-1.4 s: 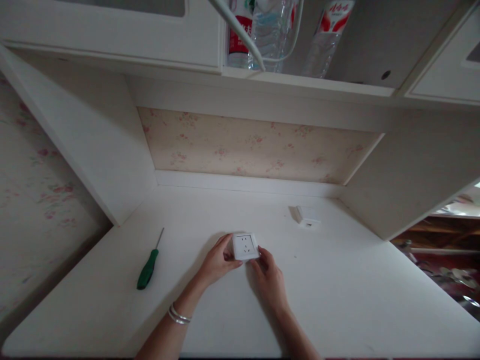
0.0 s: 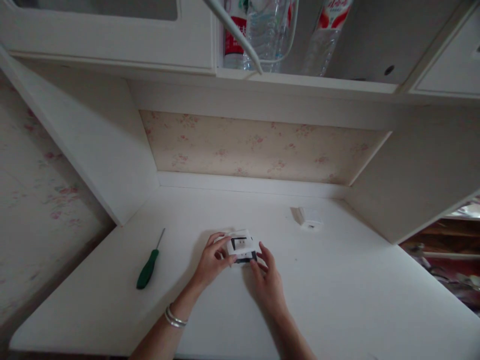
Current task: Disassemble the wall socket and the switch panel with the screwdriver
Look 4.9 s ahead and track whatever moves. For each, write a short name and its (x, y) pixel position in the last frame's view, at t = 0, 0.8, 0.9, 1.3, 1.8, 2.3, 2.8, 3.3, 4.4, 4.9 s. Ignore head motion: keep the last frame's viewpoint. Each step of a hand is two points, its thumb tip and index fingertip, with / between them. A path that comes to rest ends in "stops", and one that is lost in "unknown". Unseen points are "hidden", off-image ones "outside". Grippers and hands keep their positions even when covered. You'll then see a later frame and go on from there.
green-handled screwdriver: (150, 264) (150, 264) (150, 264) (150, 264) (151, 264) (189, 265) (257, 271) (278, 240) (260, 223) (259, 224)
white socket cover frame: (240, 242) (182, 208) (180, 207) (175, 204) stops
left hand: (235, 256)/(233, 239) (182, 206)/(183, 207) (182, 206)/(183, 205) (173, 208)/(172, 205) (164, 253)/(156, 249) (195, 251)/(195, 257) (247, 256)/(254, 265) (243, 257)/(238, 236) (242, 260)/(238, 237) (242, 260)/(237, 237)
right hand: (254, 262)/(261, 245) (260, 257)/(260, 248) (260, 256)/(259, 247) (260, 256)/(260, 248) (263, 263)/(261, 261) (224, 308)/(217, 286) (251, 275)/(254, 264) (290, 221)/(281, 232) (257, 211)/(269, 213) (256, 224)/(256, 219)

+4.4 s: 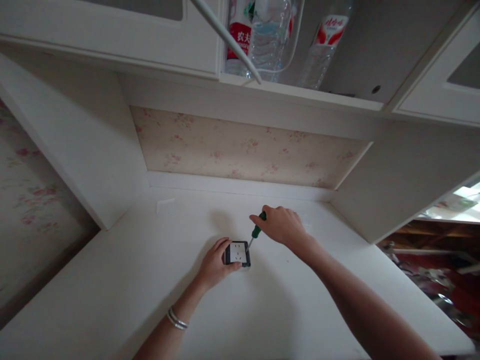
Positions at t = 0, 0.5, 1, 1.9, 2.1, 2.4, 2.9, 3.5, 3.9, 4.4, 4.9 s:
right hand: (254, 216)/(265, 218) (254, 229)/(254, 223) (254, 229)/(254, 221) (255, 218)/(258, 215) (255, 226)/(250, 221) (253, 220)/(254, 223) (254, 233)/(246, 220) (253, 221)/(251, 221) (254, 221)/(248, 216) (253, 229)/(247, 219) (248, 222)/(249, 223)

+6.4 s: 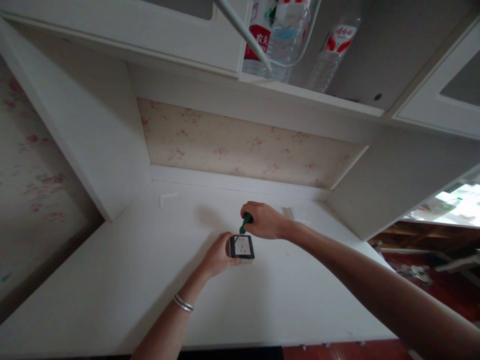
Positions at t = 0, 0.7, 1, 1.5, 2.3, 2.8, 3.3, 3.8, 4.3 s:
right hand: (250, 224)/(244, 220) (250, 224)/(243, 220) (249, 224)/(243, 221) (251, 222)/(245, 219) (234, 219)/(240, 221) (236, 215)/(244, 212) (234, 213)/(238, 211) (235, 212)/(232, 212) (240, 222)/(227, 217)

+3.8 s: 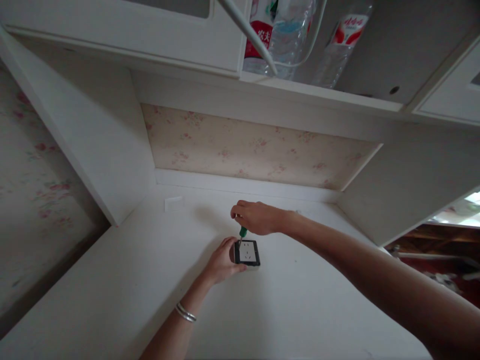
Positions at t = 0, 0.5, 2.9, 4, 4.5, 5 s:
green-handled screwdriver: (244, 230) (246, 230) (243, 230) (240, 232) (240, 230) (260, 219)
right hand: (239, 219)/(236, 218) (244, 229)/(230, 224) (238, 225)/(238, 221) (236, 235)/(226, 228) (237, 237)/(235, 232) (267, 215)/(261, 214)

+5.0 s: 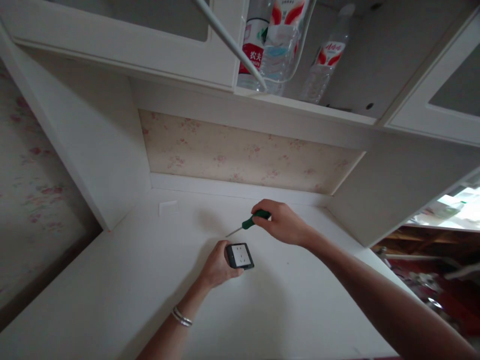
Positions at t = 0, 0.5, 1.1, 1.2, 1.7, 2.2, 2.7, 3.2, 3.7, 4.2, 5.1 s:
green-handled screwdriver: (252, 221) (284, 253) (272, 278) (271, 278) (295, 262) (284, 242) (281, 241) (276, 242) (262, 237) (257, 231) (261, 235)
right hand: (259, 218)/(253, 216) (289, 252)/(288, 249) (271, 285)/(270, 279) (271, 288)/(269, 279) (300, 259)/(302, 256) (284, 235)/(284, 233) (279, 233)/(280, 232) (274, 234)/(275, 232) (258, 222)/(256, 220) (252, 230)/(247, 221) (256, 226)/(253, 227)

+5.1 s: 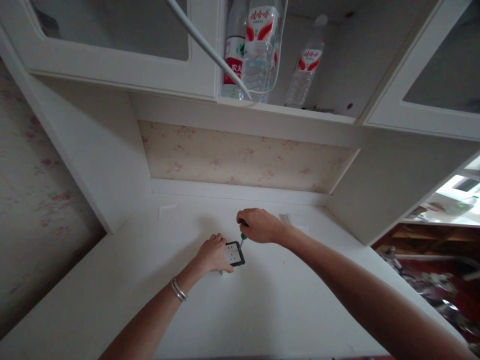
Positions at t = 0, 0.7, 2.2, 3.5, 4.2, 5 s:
green-handled screwdriver: (245, 231) (266, 259) (260, 276) stops
dark-edged white socket module: (233, 254) (231, 247) (214, 245) (217, 249) stops
left hand: (230, 272)/(228, 247) (233, 266)/(227, 240) (204, 249)/(208, 244) (208, 252)/(210, 245) (210, 255)/(211, 249) (199, 234)/(199, 232)
right hand: (243, 224)/(241, 225) (271, 267)/(267, 258) (225, 245)/(222, 241) (225, 250)/(225, 245) stops

